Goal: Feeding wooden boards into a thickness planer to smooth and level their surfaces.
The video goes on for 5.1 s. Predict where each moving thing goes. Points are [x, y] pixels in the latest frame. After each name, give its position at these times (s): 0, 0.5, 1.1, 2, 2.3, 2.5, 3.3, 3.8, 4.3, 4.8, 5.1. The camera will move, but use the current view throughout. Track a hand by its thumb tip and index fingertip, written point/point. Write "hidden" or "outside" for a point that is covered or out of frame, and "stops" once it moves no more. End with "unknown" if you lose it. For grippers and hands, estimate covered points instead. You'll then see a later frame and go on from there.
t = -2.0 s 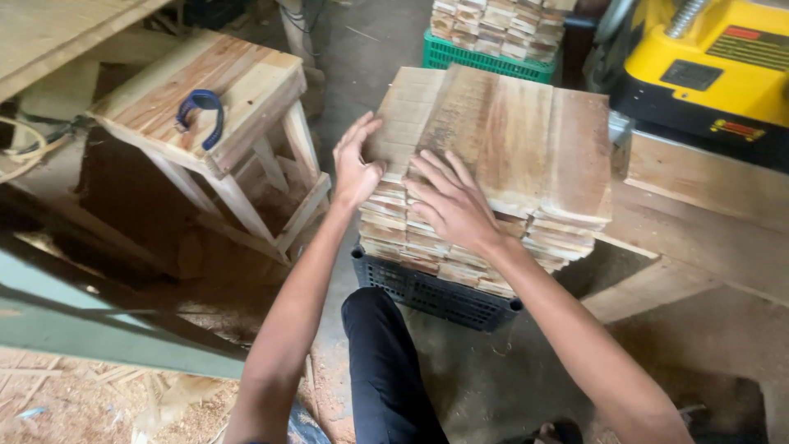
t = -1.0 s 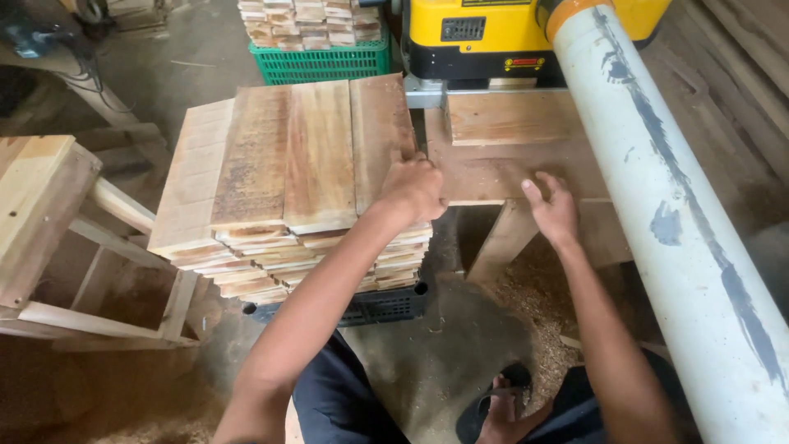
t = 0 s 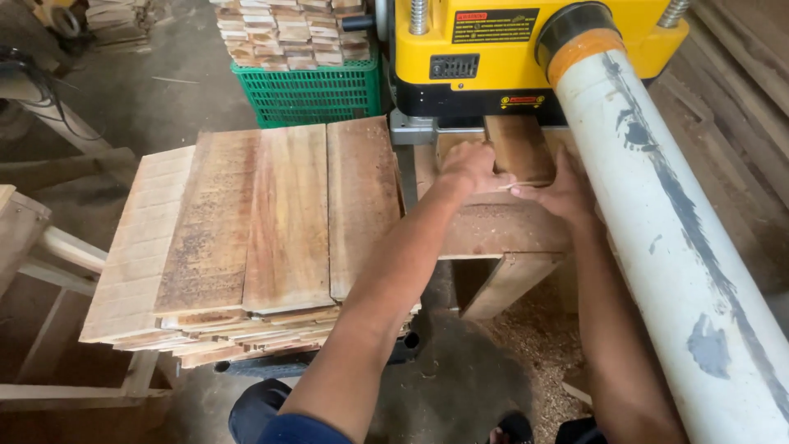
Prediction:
brown board with dark streak: [518, 150] [514, 161] [496, 210] [347, 200] [351, 201] [349, 204] [350, 200] [349, 201] [348, 195] [356, 200] [356, 200]
left hand: [510, 183]/[488, 174] [517, 223]/[510, 155] [513, 280]/[504, 265] [386, 289]/[336, 221] [380, 300]/[343, 225] [381, 301]/[346, 228] [381, 301]/[344, 228] [382, 297]/[344, 227] [378, 289]/[342, 240] [445, 276]/[423, 224] [519, 232]/[498, 196]
right hand: [509, 195]/[558, 142] [502, 217]/[528, 164] [488, 287]/[508, 236] [368, 282]/[360, 235] [373, 281]/[366, 232] [370, 285]/[363, 236] [364, 286]/[360, 238] [363, 291]/[351, 246] [360, 295]/[350, 250] [425, 284]/[473, 206] [513, 216]/[548, 170]

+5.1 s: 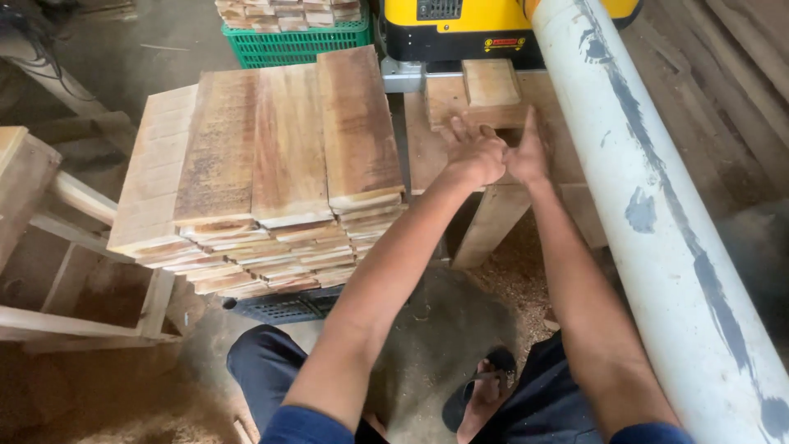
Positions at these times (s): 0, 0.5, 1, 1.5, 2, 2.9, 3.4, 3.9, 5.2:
light board with dark knot: [491, 84] [505, 80] [486, 91] [488, 113] [481, 143] [258, 171] [260, 154] [265, 146] [289, 139]
left hand: [504, 162]/[487, 132] [514, 127]/[477, 90] [518, 144]/[483, 99] [514, 161]/[481, 113] [500, 184]/[478, 147] [301, 181]/[283, 151] [286, 170]/[276, 162] [284, 166]/[267, 140] [422, 170]/[408, 153]
right hand: [499, 148]/[532, 104] [501, 133]/[533, 88] [483, 152]/[499, 99] [480, 172]/[497, 118] [473, 207]/[495, 156] [303, 212]/[299, 151] [282, 214]/[286, 161] [276, 214]/[282, 161] [431, 158]/[435, 133]

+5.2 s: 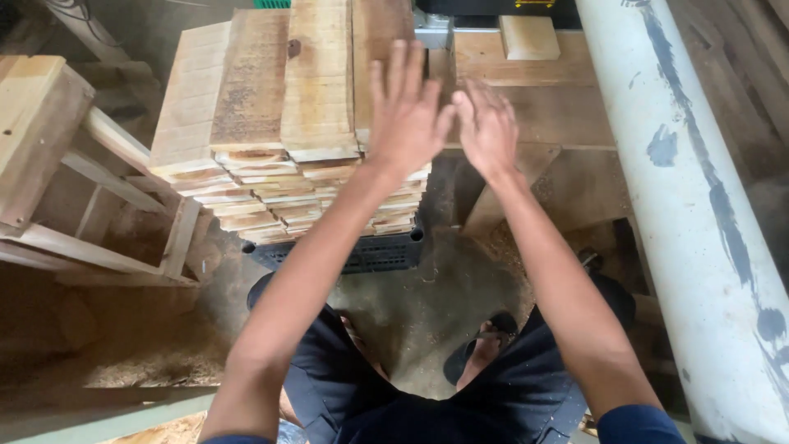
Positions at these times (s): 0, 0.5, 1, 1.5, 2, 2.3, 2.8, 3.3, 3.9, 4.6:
pale yellowish board: [529, 37] [529, 37] [530, 48] [530, 56] [517, 104] [495, 76] [228, 75] [223, 80] [232, 79] [252, 77]
left hand: [449, 109]/[437, 93] [545, 101]/[519, 65] [545, 121]/[510, 64] [536, 124]/[506, 77] [519, 141]/[499, 118] [505, 124]/[475, 88] [269, 107]/[250, 86] [246, 106]/[223, 96] [227, 103]/[223, 91] [247, 114]/[229, 100]
right hand: [458, 100]/[462, 78] [526, 104]/[576, 78] [538, 112]/[559, 79] [511, 123]/[544, 88] [499, 160]/[533, 132] [482, 140]/[523, 110] [282, 138]/[292, 86] [259, 141]/[257, 103] [245, 150]/[259, 109] [325, 160]/[327, 117]

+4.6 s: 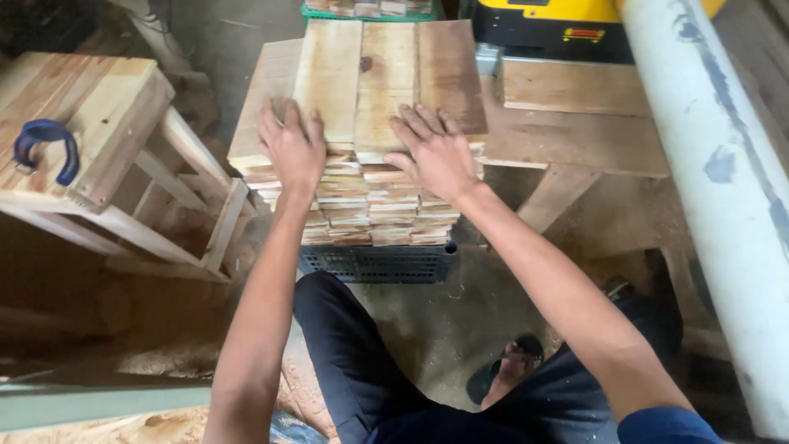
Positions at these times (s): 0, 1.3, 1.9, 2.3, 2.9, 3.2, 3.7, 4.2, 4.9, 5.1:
dark reddish-brown board: hidden [587, 80] [581, 91] [580, 96] [577, 109] [577, 92] [432, 51] [262, 98] [258, 102] [265, 89]
left hand: [318, 113]/[302, 101] [584, 112]/[556, 84] [578, 147]/[565, 89] [569, 148]/[561, 100] [552, 143]/[532, 133] [561, 132]/[555, 121] [421, 85]/[420, 74] [261, 132]/[256, 125] [248, 132]/[248, 133] [252, 120]/[254, 114]
right hand: [383, 157]/[389, 119] [584, 97]/[638, 91] [578, 108]/[617, 93] [572, 122]/[610, 110] [578, 152]/[603, 139] [589, 142]/[619, 125] [444, 99]/[477, 60] [279, 131]/[309, 100] [258, 165]/[296, 121] [263, 173]/[293, 123]

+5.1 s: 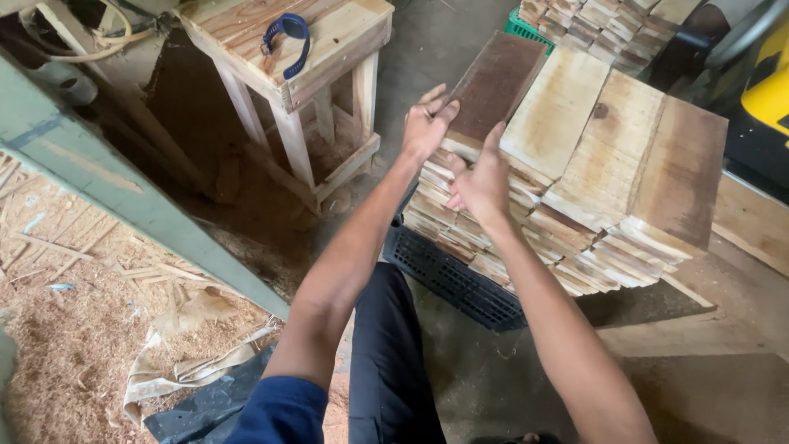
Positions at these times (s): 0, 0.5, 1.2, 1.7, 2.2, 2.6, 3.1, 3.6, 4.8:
pale pinkish board: hidden hidden outside outside outside outside outside outside [499, 83]
left hand: [456, 106]/[456, 101] [446, 107]/[444, 98] [742, 267]/[749, 245] [762, 302]/[765, 252] [765, 308]/[785, 235] [741, 304]/[778, 254] [735, 340]/[762, 292] [720, 291]/[765, 224] [470, 108]/[468, 83]
right hand: [449, 159]/[498, 130] [446, 203]/[469, 151] [711, 308]/[716, 303] outside outside [762, 287]/outside [736, 325]/outside [727, 280]/outside [473, 157]/[473, 130]

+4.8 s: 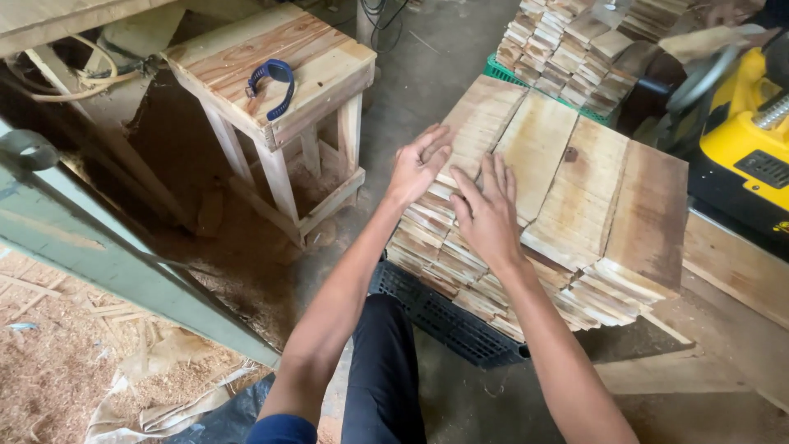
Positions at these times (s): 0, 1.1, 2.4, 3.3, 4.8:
rough brown board: hidden outside outside [772, 314] [676, 217]
left hand: [449, 149]/[447, 125] [695, 357]/[710, 336] [724, 323]/[729, 260] [716, 365]/[707, 312] [617, 246]/[639, 238]
right hand: [452, 196]/[450, 170] [700, 347]/[749, 350] [752, 295]/outside [751, 349]/[767, 361] [681, 258]/[698, 249]

